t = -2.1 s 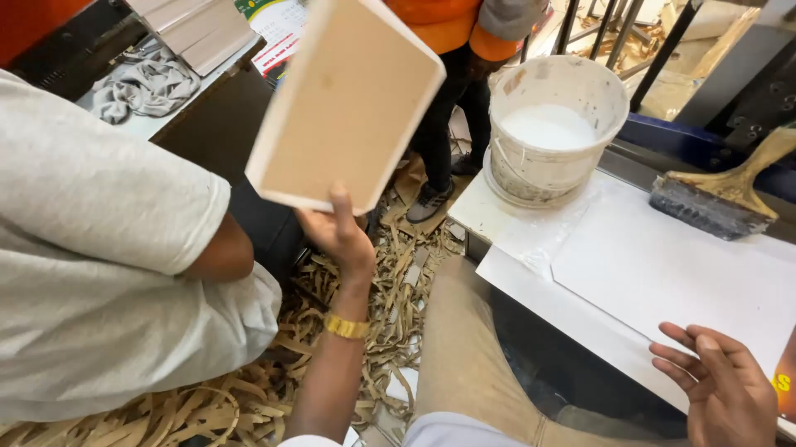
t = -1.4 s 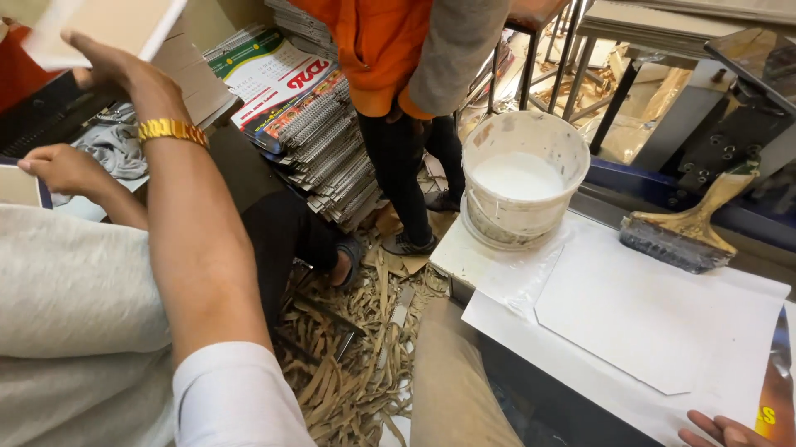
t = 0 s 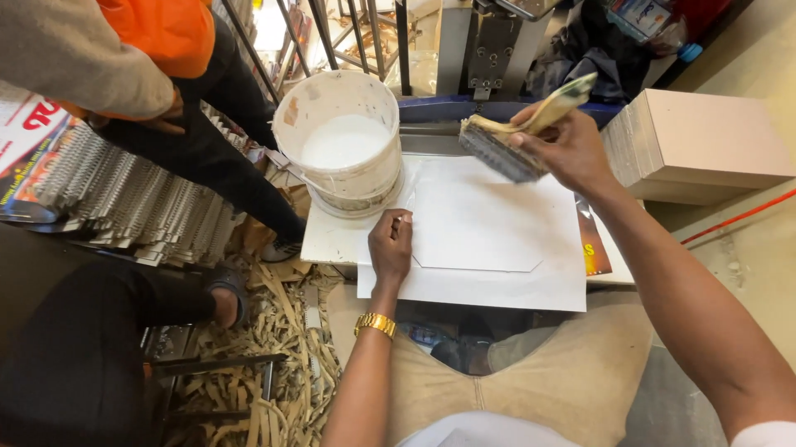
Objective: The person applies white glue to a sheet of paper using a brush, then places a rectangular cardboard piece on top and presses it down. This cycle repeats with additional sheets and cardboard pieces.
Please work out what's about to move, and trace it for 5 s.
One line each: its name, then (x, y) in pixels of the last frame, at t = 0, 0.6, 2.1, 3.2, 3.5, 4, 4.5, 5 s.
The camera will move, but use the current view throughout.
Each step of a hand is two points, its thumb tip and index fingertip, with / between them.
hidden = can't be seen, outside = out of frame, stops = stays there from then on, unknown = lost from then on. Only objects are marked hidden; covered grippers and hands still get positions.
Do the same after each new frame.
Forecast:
wide wooden-handled glue brush: (516, 133) (468, 156) (482, 306) (459, 242) (456, 260) (450, 155) (445, 147) (474, 176)
left hand: (403, 216)/(410, 216) (392, 212)/(398, 214) (380, 211)/(397, 219) (357, 213)/(384, 217) (357, 214)/(385, 218) (362, 215)/(388, 223) (372, 215)/(395, 226) (377, 213)/(397, 226)
right hand: (506, 143)/(510, 120) (457, 171)/(463, 150) (481, 309)/(468, 297) (455, 261)/(446, 248) (452, 270)/(449, 253) (439, 162)/(445, 142) (430, 155)/(437, 136) (460, 177)/(472, 164)

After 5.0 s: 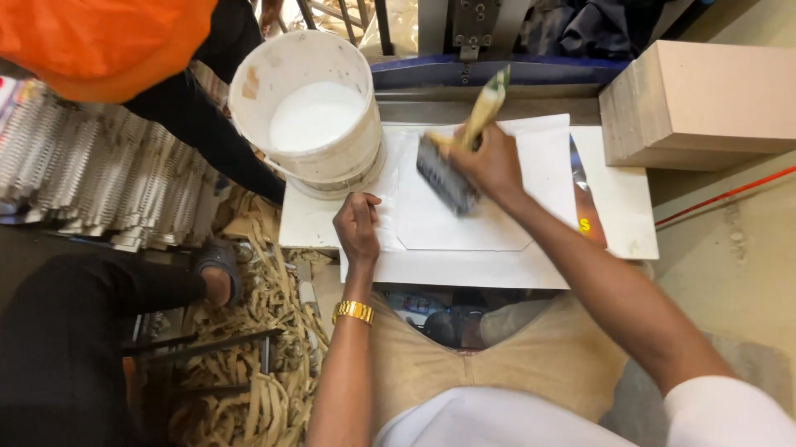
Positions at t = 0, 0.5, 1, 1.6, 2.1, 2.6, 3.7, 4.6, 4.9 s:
wide wooden-handled glue brush: (463, 149) (535, 181) (513, 284) (472, 255) (420, 262) (443, 186) (470, 67) (269, 60) (436, 87)
left hand: (356, 194)/(379, 206) (361, 193)/(381, 206) (359, 193)/(382, 206) (336, 195)/(367, 201) (328, 196)/(362, 197) (329, 197)/(363, 200) (343, 198)/(372, 205) (356, 201)/(376, 209) (351, 203)/(374, 212)
right hand: (447, 150)/(460, 134) (534, 177)/(556, 171) (508, 285)/(503, 279) (459, 258)/(451, 251) (412, 271)/(406, 264) (436, 200)/(434, 175) (462, 69)/(469, 49) (296, 67)/(278, 67) (418, 97)/(426, 78)

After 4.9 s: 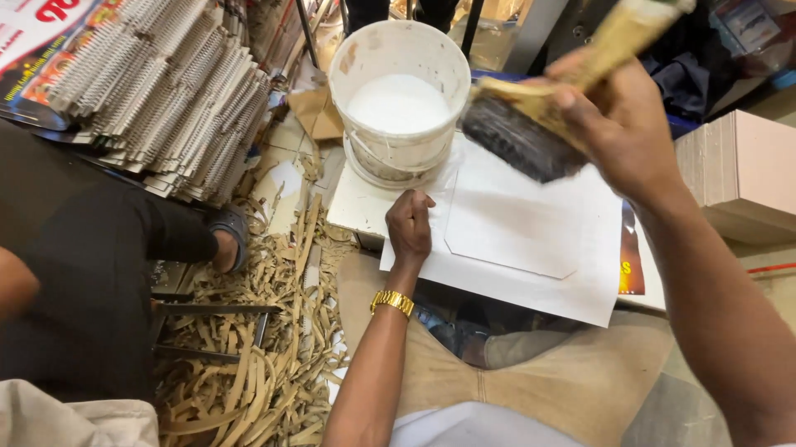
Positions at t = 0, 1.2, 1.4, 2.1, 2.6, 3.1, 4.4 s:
wide wooden-handled glue brush: (560, 97) (510, 171) (526, 124) (557, 197) (600, 236) (515, 299) (516, 133)
right hand: (542, 102)/(548, 87) (500, 175)/(508, 153) (508, 132)/(519, 116) (552, 190)/(568, 191) (592, 235)/(615, 232) (505, 296)/(499, 293) (499, 140)/(513, 122)

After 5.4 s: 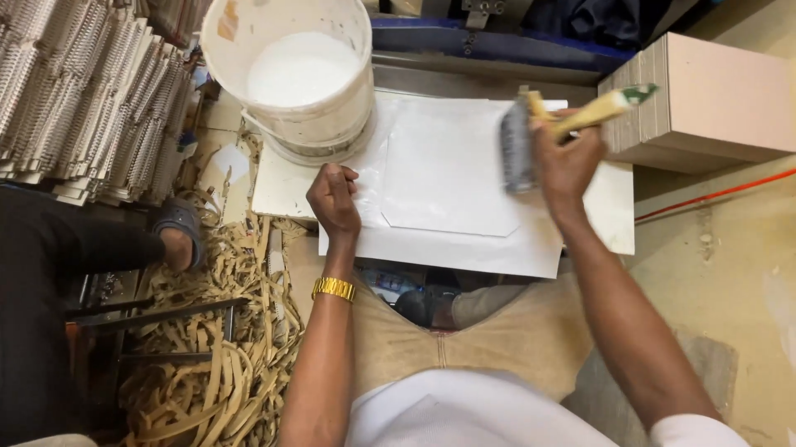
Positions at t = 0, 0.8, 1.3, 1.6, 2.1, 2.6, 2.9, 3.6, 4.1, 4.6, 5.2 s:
wide wooden-handled glue brush: (547, 130) (583, 190) (499, 240) (490, 245) (464, 216) (434, 222) (443, 223) (535, 143) (584, 180) (476, 61) (473, 65)
left hand: (329, 162)/(355, 179) (334, 160)/(358, 178) (334, 162)/(358, 180) (335, 161)/(359, 180) (326, 161)/(353, 177) (315, 163)/(347, 175) (313, 164)/(344, 175) (321, 161)/(350, 175) (321, 160)/(350, 175) (338, 165)/(357, 177) (344, 165)/(360, 177)
right hand: (534, 123)/(552, 114) (554, 189)/(580, 183) (487, 257)/(476, 248) (477, 255)/(469, 248) (449, 231)/(443, 223) (419, 230)/(414, 224) (435, 229)/(436, 226) (529, 132)/(551, 124) (567, 178)/(591, 173) (466, 70)/(465, 62) (678, 64)/(730, 61)

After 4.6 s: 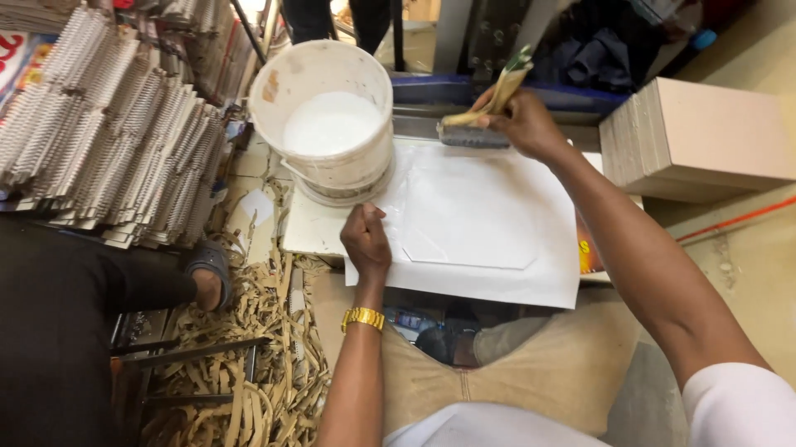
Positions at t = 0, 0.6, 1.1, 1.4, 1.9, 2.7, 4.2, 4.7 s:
plain brown cardboard rectangle: (728, 127) (728, 127) (748, 90) (638, 163) (482, 211) (478, 214) (473, 216) (472, 217)
left hand: (366, 208)/(382, 217) (371, 207)/(385, 217) (375, 207)/(391, 218) (406, 216)/(404, 207) (412, 229)/(414, 203) stops
right hand: (479, 121)/(478, 115) (672, 110)/(721, 105) (771, 117)/(767, 124) (725, 198)/(729, 190) (542, 231)/(550, 214) (536, 233)/(544, 217) (532, 244)/(530, 222) (530, 243)/(529, 222)

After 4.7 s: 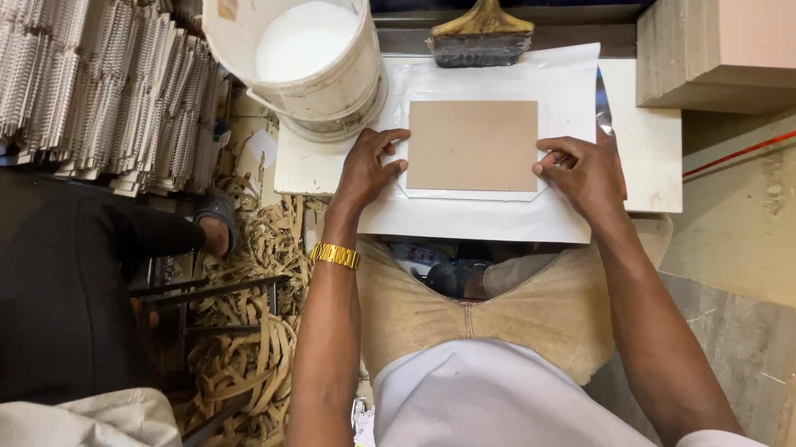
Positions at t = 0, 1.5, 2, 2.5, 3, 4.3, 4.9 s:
right hand: (537, 171)/(537, 147) (539, 172)/(539, 147) (540, 170)/(540, 145) (538, 171)/(540, 146) (541, 169)/(541, 145) (540, 170)/(538, 147) (528, 169)/(521, 157)

